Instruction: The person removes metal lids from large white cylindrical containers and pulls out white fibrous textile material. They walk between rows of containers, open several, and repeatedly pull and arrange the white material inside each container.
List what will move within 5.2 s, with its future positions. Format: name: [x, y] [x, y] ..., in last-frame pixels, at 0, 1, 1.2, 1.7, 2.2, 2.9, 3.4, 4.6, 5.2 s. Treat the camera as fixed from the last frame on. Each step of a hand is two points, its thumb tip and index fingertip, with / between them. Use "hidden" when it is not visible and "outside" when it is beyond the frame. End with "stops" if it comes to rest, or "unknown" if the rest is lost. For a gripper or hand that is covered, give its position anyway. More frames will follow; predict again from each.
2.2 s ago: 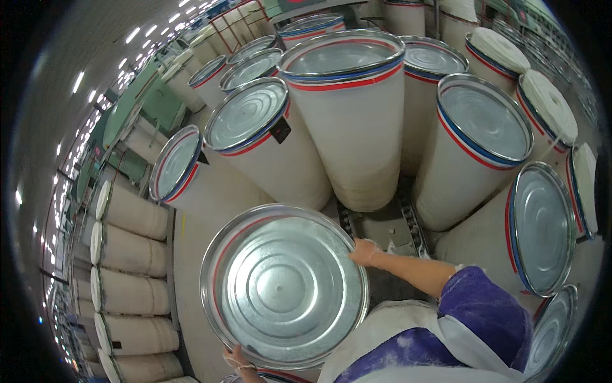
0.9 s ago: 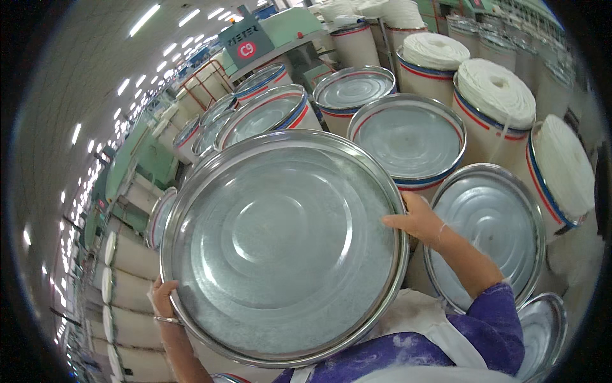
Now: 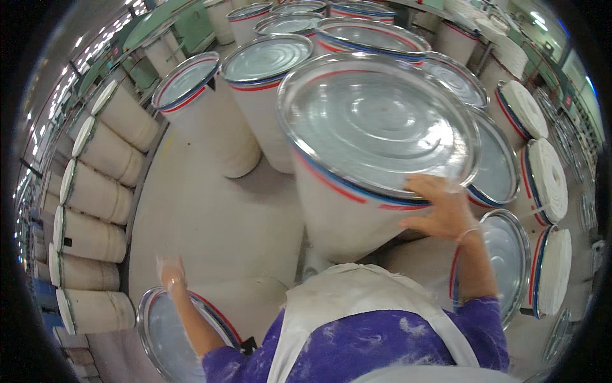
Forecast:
empty white can with metal top and red-blue stripes: [368, 153] [371, 111] [368, 103] [362, 92] [362, 102] [362, 102] [362, 102] [362, 102] hidden
empty white can with metal top and red-blue stripes: [206, 330] [195, 308] [198, 303] [201, 299] [200, 285] [205, 282] [236, 246] [356, 193] [342, 156]
left hand: [180, 257]/[166, 261] [192, 274]/[184, 276] [200, 271]/[188, 271] [244, 298]/[225, 289] [267, 278]/[260, 280] [208, 348]/[206, 353] [197, 310]/[194, 310] [270, 251]/[265, 233] [278, 294]/[270, 287]
right hand: [405, 224]/[411, 190] [403, 111]/[404, 97] [391, 90]/[394, 75] [368, 70]/[375, 60] [250, 172]/[249, 164] [228, 224]/[233, 219] [298, 213]/[305, 210] [495, 240]/[492, 232] [453, 197]/[446, 199]

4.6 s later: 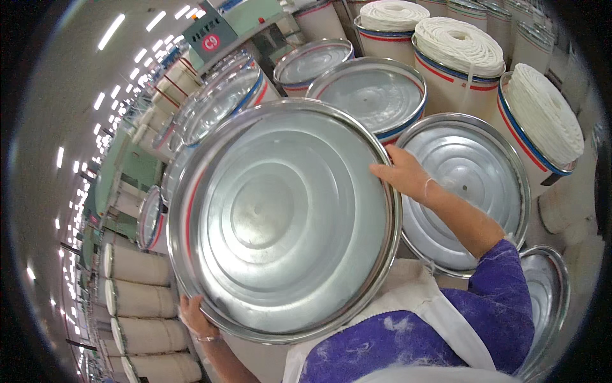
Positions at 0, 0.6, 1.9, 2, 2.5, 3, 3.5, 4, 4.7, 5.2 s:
empty white can with metal top and red-blue stripes: [284, 220] [287, 193] [304, 155] [304, 155] [304, 155] [304, 155] [304, 155] [304, 155] [304, 155] hidden
left hand: [196, 298]/[193, 289] [273, 331]/[268, 329] [382, 381]/[384, 382] outside outside outside outside [217, 373]/[220, 375] [174, 317]/[175, 318] [174, 300]/[175, 300]
right hand: [372, 168]/[375, 161] [334, 163]/[335, 169] [324, 262]/[324, 257] [318, 280]/[319, 275] [286, 328]/[287, 325] [232, 369]/[232, 367] [271, 364]/[274, 359] [230, 327]/[232, 325] [200, 312]/[204, 311] [196, 273]/[199, 274]

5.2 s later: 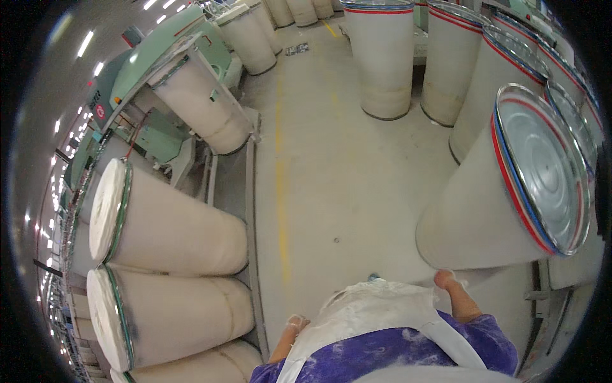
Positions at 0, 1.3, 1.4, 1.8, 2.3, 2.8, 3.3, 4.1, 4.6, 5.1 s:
left hand: [309, 320]/[306, 317] [286, 146]/[286, 149] [288, 142]/[286, 146] [284, 95]/[281, 99] [287, 66]/[285, 69] [293, 55]/[291, 58] [304, 25]/[303, 27] [315, 15]/[314, 16] [330, 9]/[330, 11] outside
right hand: [434, 279]/[435, 280] [373, 102]/[375, 104] [364, 84]/[366, 86] [351, 79]/[354, 82] [349, 55]/[352, 58] [342, 34]/[344, 36] [342, 33]/[344, 35] [344, 15]/[345, 17] [357, 7]/[359, 9] outside

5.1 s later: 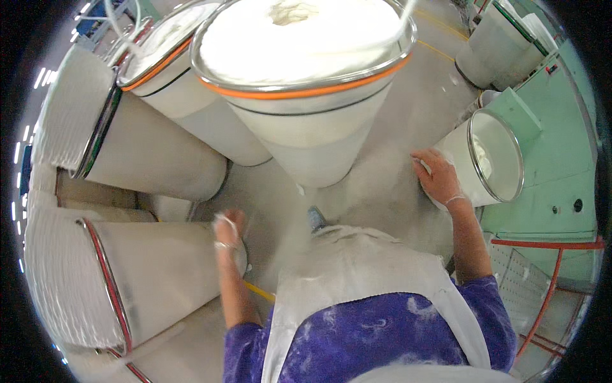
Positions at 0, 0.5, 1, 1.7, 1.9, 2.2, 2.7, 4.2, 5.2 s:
coil of white cotton sliver: [301, 38] [301, 38] [325, 47] [353, 41] [381, 33] [406, 37] [402, 23] [374, 18] [366, 24]
left hand: [239, 217]/[235, 217] [206, 89]/[209, 96] [306, 48]/[297, 62] [316, 72]/[302, 64] [338, 53]/[322, 47] [356, 32]/[350, 30] [423, 71]/[412, 71] [376, 50]/[375, 55] [402, 19]/[392, 22]
right hand: [419, 167]/[418, 156] [414, 65]/[417, 70] [398, 63]/[396, 64] [434, 53]/[437, 60] [440, 57]/[444, 66] [442, 63]/[448, 71] [405, 44]/[401, 39] [406, 52]/[406, 53] [444, 42]/[437, 35]

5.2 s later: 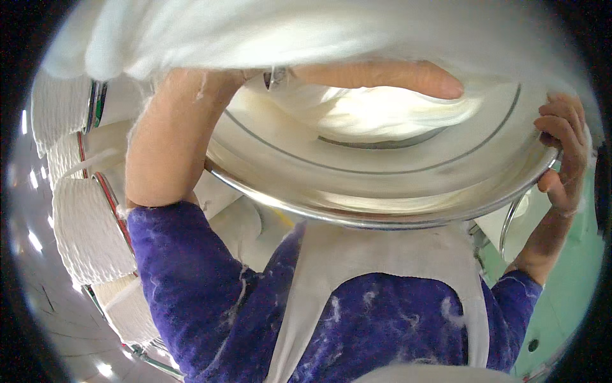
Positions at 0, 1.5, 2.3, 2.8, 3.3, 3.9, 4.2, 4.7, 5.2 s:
coil of white cotton sliver: [306, 34] outside [256, 7] outside outside outside outside outside outside
left hand: [445, 72]/[430, 29] [260, 129]/[239, 93] [99, 80]/[121, 55] [230, 78]/[215, 65] [274, 89]/[262, 70] [154, 227]/[176, 185] [287, 95]/[305, 81] [410, 85]/[412, 72] [424, 48]/[423, 30]
right hand: [532, 191]/[545, 123] [392, 28]/[388, 19] [404, 26]/[402, 23] [402, 22]/[401, 19] [379, 14]/[379, 11] [364, 15]/[369, 12] [361, 23]/[366, 16] [313, 38]/[326, 26] [473, 200]/[453, 152]

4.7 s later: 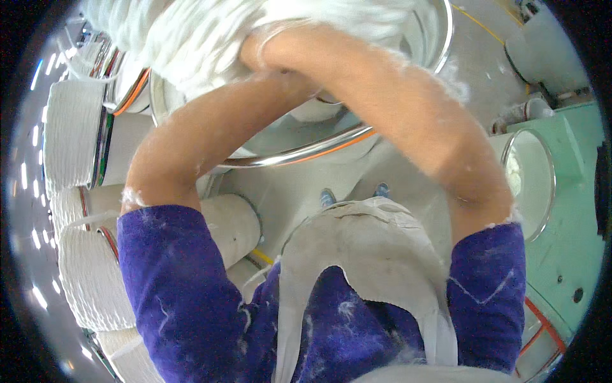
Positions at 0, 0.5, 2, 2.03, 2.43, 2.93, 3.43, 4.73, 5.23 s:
coil of white cotton sliver: [220, 34] [265, 38] [220, 46] [219, 46] [255, 9] [301, 21] stops
left hand: [337, 93]/[341, 86] [336, 62]/[337, 51] [307, 53]/[300, 33] [305, 52]/[297, 32] [330, 136]/[334, 97] [251, 257]/[272, 213] [132, 124]/[131, 119] [117, 198]/[110, 206] [123, 105]/[121, 101]
right hand: [256, 78]/[267, 70] [386, 128]/[360, 109] [517, 86]/[503, 67] [532, 88]/[519, 71] [555, 89]/[562, 81] [422, 191]/[403, 184] [249, 182]/[252, 179] [140, 103]/[134, 100] [151, 88]/[148, 82]

